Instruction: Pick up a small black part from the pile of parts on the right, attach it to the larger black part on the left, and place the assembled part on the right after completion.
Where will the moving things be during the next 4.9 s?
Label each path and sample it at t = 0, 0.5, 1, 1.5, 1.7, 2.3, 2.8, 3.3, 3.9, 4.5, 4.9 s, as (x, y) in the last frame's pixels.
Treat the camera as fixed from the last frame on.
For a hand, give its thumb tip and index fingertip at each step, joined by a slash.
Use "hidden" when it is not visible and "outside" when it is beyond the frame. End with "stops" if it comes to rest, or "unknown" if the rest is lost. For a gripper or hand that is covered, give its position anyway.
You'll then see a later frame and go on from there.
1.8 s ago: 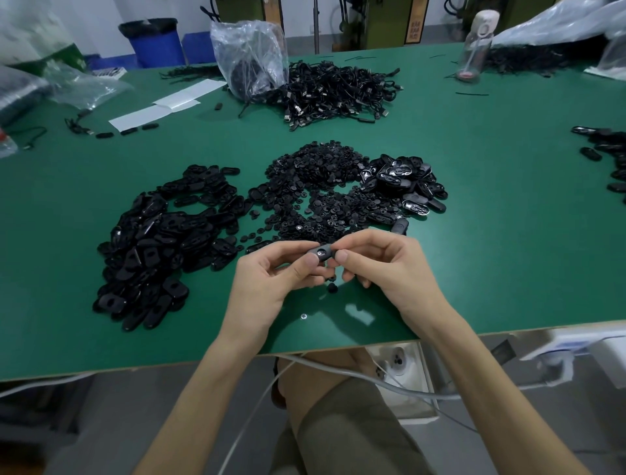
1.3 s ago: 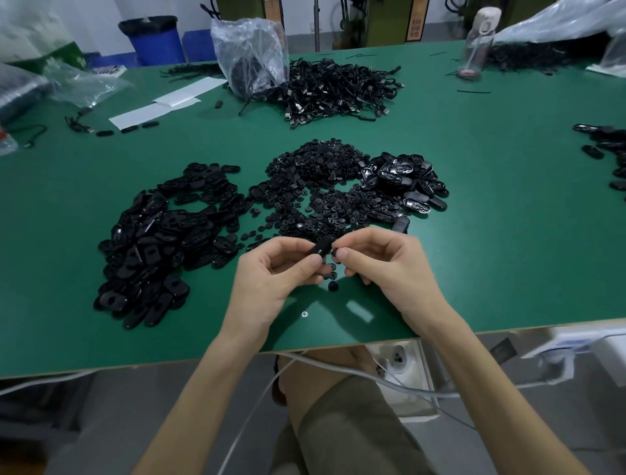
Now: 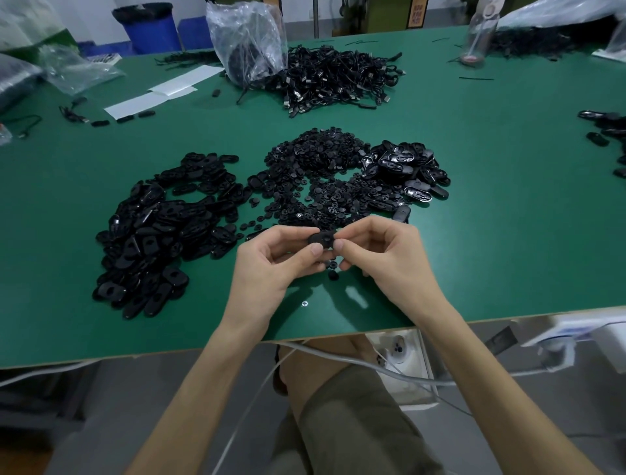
black oval plastic shell: (322, 239) (324, 245) (324, 244) (311, 237) (317, 238) (317, 252) (323, 244) (325, 244) hidden hidden hidden
left hand: (318, 250)/(317, 235) (332, 257)/(324, 241) (330, 260)/(321, 244) (308, 244)/(297, 237) (316, 247)/(305, 239) (315, 260)/(315, 250) (318, 253)/(317, 240) (320, 251)/(315, 241) (232, 230)/(227, 223) (303, 241)/(310, 235) (299, 246)/(312, 232)
right hand: (335, 244)/(337, 241) (334, 246)/(337, 244) (334, 247)/(336, 247) (338, 249)/(312, 225) (336, 239)/(328, 227) (323, 260)/(331, 263) (332, 252)/(337, 256) (332, 249)/(337, 255) (385, 215)/(389, 196) (328, 250)/(324, 239) (349, 234)/(346, 233)

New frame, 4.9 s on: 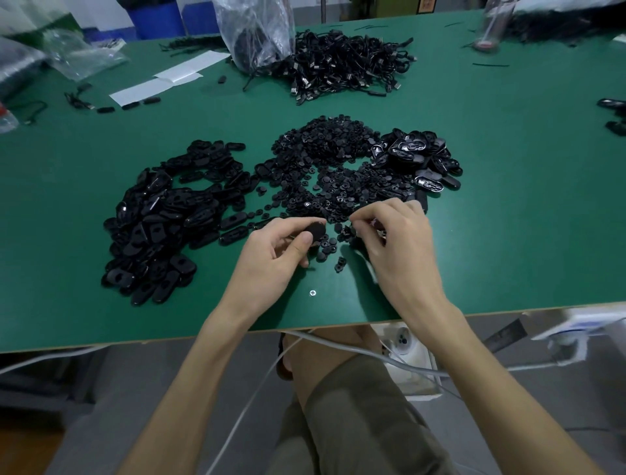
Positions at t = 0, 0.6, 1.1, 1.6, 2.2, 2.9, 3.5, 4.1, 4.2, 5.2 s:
black oval plastic shell: (314, 232) (326, 232) (325, 233) (326, 238) (328, 234) (331, 237) (325, 237) (326, 239) (327, 242) (324, 247)
small black round button: (351, 222) hidden hidden (338, 242) hidden hidden (330, 237) hidden hidden hidden
left hand: (308, 235)/(321, 222) (314, 241)/(318, 223) (312, 237)/(317, 226) (316, 241)/(320, 228) (317, 241)/(321, 227) (333, 247)/(335, 235) (325, 247)/(327, 238) (320, 244)/(321, 247) (321, 246)/(321, 247) (320, 253)/(326, 245)
right hand: (359, 223)/(356, 222) (342, 237)/(337, 225) (347, 236)/(341, 227) (347, 239)/(338, 229) (347, 233)/(350, 231) (339, 235)/(345, 235) (335, 239)/(338, 238) (335, 234)/(332, 234) (335, 238)/(335, 243) (335, 245)/(347, 256)

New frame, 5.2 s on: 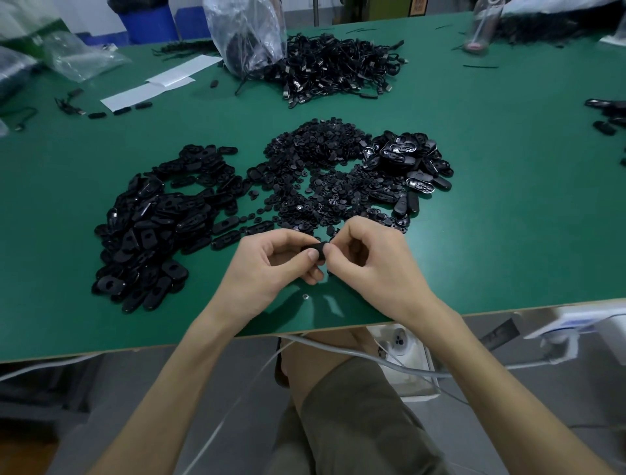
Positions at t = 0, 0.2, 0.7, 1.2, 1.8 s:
black oval plastic shell: (316, 251) (316, 249) (391, 194) hidden hidden
left hand: (312, 256)/(318, 248) (311, 254)/(317, 249) (270, 225)/(281, 216) (210, 221)/(199, 202) (214, 216)/(211, 210)
right hand: (327, 248)/(339, 259) (326, 247)/(338, 258) (404, 199)/(398, 199) (392, 207)/(393, 193) (389, 206)/(383, 197)

